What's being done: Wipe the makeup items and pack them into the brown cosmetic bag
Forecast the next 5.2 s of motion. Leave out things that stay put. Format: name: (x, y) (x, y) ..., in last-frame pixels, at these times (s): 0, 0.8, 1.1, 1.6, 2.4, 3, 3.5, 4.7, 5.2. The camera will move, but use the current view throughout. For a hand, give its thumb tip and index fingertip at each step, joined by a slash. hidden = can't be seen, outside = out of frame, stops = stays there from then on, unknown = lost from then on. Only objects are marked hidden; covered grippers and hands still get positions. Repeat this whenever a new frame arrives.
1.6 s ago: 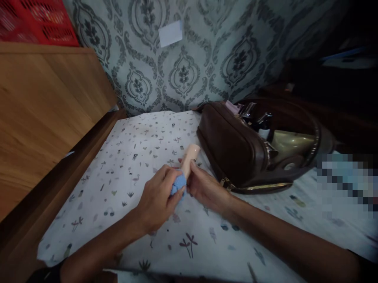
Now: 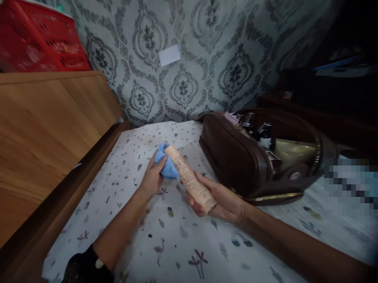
beige cosmetic tube: (190, 179) (180, 180) (183, 177) (180, 175) (181, 174) (183, 188) (190, 177) (202, 169) (196, 165)
blue wiping cloth: (166, 162) (156, 168) (156, 166) (149, 168) (152, 166) (150, 170) (172, 182) (198, 202) (196, 186)
left hand: (168, 155)/(170, 151) (161, 162)/(158, 167) (158, 160)/(161, 161) (157, 170)/(164, 155) (158, 165)/(163, 151) (158, 165)/(161, 159) (178, 163)/(174, 161) (213, 192)/(198, 199) (206, 179)/(191, 179)
right hand: (192, 170)/(186, 187) (182, 195)/(183, 193) (190, 189)/(188, 172) (186, 189)/(186, 179) (186, 185)/(185, 179) (187, 183)/(184, 194) (197, 183)/(193, 188) (210, 167)/(197, 170) (199, 169)/(190, 175)

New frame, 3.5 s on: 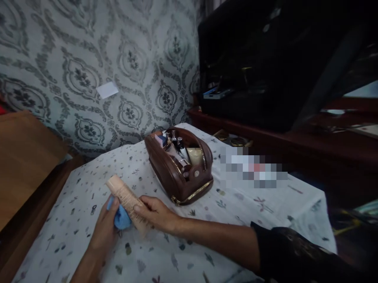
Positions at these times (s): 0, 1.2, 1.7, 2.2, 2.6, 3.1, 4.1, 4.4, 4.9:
beige cosmetic tube: (130, 204) (140, 191) (138, 188) (137, 205) (138, 209) (138, 211) (138, 210) (136, 210) (132, 207)
blue wiping cloth: (120, 215) (138, 226) (139, 210) (125, 204) (115, 200) (109, 204) (103, 208) stops
left hand: (119, 195)/(123, 190) (148, 211)/(142, 222) (143, 200)/(136, 205) unknown
right hand: (131, 209)/(138, 213) (144, 189)/(139, 193) (138, 192)/(137, 200) (131, 206)/(136, 216) (132, 216)/(136, 210) (136, 204)/(132, 212) (136, 199)/(132, 214) (134, 201)/(132, 210) (129, 213)/(133, 200)

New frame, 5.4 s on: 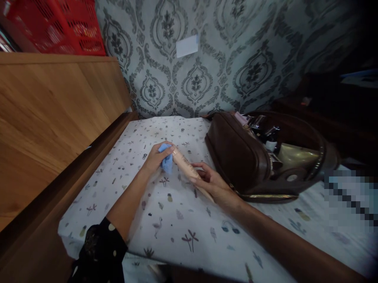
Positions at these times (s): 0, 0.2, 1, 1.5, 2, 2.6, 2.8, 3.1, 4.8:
beige cosmetic tube: (190, 172) (191, 172) (190, 178) (193, 182) (191, 174) (193, 185) (189, 176) (191, 180) (181, 166)
blue wiping cloth: (167, 159) (166, 157) (168, 159) (169, 159) (170, 158) (173, 162) (172, 161) (174, 162) (167, 158)
left hand: (175, 147)/(175, 148) (175, 147)/(177, 148) (178, 148)/(181, 151) (178, 147)/(181, 150) (179, 147)/(179, 149) (182, 152)/(184, 151) (180, 150)/(180, 149) (180, 150)/(182, 148) (172, 141)/(172, 148)
right hand: (188, 178)/(190, 166) (191, 174)/(191, 171) (188, 178)/(186, 178) (194, 176)/(183, 180) (186, 183)/(188, 170) (193, 173)/(182, 180) (183, 190)/(183, 172) (187, 189)/(184, 175) (186, 199)/(180, 172)

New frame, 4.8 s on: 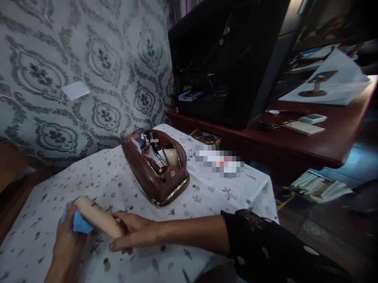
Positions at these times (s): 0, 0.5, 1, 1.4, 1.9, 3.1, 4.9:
beige cosmetic tube: (99, 218) (104, 218) (127, 189) (145, 182) (140, 172) (155, 145) (155, 157)
blue wiping cloth: (79, 220) (81, 218) (99, 175) (121, 174) (118, 167) (134, 147) (138, 149)
left hand: (75, 199)/(85, 202) (74, 195)/(84, 191) (81, 155)/(109, 158) (110, 144)/(127, 145) (108, 137)/(125, 145) (137, 143)/(138, 144) (138, 147)/(143, 141)
right hand: (103, 263)/(105, 223) (111, 227)/(101, 230) (138, 179)/(118, 185) (159, 179)/(134, 194) (156, 205)/(149, 187) (161, 154)/(160, 142) (168, 161)/(161, 157)

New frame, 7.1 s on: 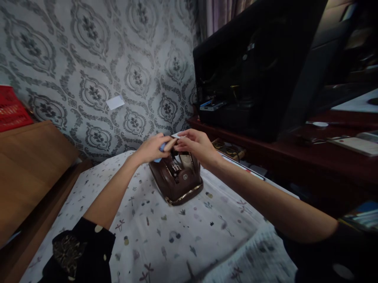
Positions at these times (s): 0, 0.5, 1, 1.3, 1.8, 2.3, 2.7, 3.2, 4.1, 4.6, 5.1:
beige cosmetic tube: (171, 144) (162, 137) (167, 149) (166, 151) (166, 152) (167, 153) (170, 157) (170, 156) (170, 154) (173, 153) (170, 152)
blue wiping cloth: (161, 151) (153, 148) (150, 151) (151, 152) (152, 153) (152, 154) (152, 153) (143, 157) (147, 153) (146, 141) (155, 171)
small pink makeup item: hidden hidden hidden hidden hidden hidden hidden hidden (157, 148) (156, 146) (171, 164)
left hand: (168, 152)/(171, 145) (164, 127)/(159, 133) (154, 140)/(153, 139) (155, 143)/(157, 142) (155, 146)/(157, 145) (155, 148)/(161, 147) (155, 143)/(159, 142) (148, 146)/(150, 144) (154, 148)/(158, 148) (147, 138)/(153, 142) (170, 163)/(173, 167)
right hand: (178, 140)/(177, 138) (173, 156)/(169, 140) (174, 157)/(174, 152) (173, 164)/(171, 155) (172, 166)/(171, 158) (172, 160)/(173, 159) (185, 161)/(180, 164) (185, 151)/(181, 145) (173, 161)/(171, 153) (175, 160)/(173, 154) (176, 160)/(174, 154)

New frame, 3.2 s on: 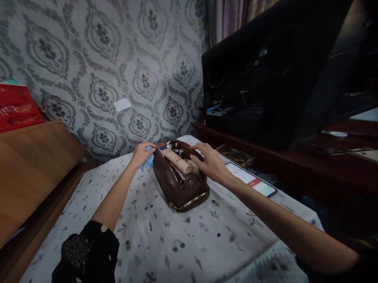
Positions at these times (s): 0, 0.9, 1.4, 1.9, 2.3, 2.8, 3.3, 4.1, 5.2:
blue wiping cloth: (148, 160) (153, 155) (152, 144) (161, 175) (160, 176) (153, 176) (156, 176) (158, 176) (150, 155)
small pink makeup item: hidden (163, 152) (163, 149) (178, 169) (180, 174) (177, 172) hidden hidden hidden
left hand: (153, 148)/(156, 147) (160, 151)/(164, 151) (154, 141)/(159, 145) (177, 168)/(180, 172) (175, 173)/(176, 176) (160, 163)/(155, 154) (163, 163)/(157, 154) (162, 163)/(157, 155) (158, 136)/(158, 136)
right hand: (192, 155)/(188, 149) (179, 166)/(178, 157) (181, 164)/(179, 159) (182, 165)/(180, 158) (181, 166)/(179, 157) (181, 163)/(182, 160) (180, 162)/(180, 163) (169, 161)/(180, 153) (168, 165)/(178, 149)

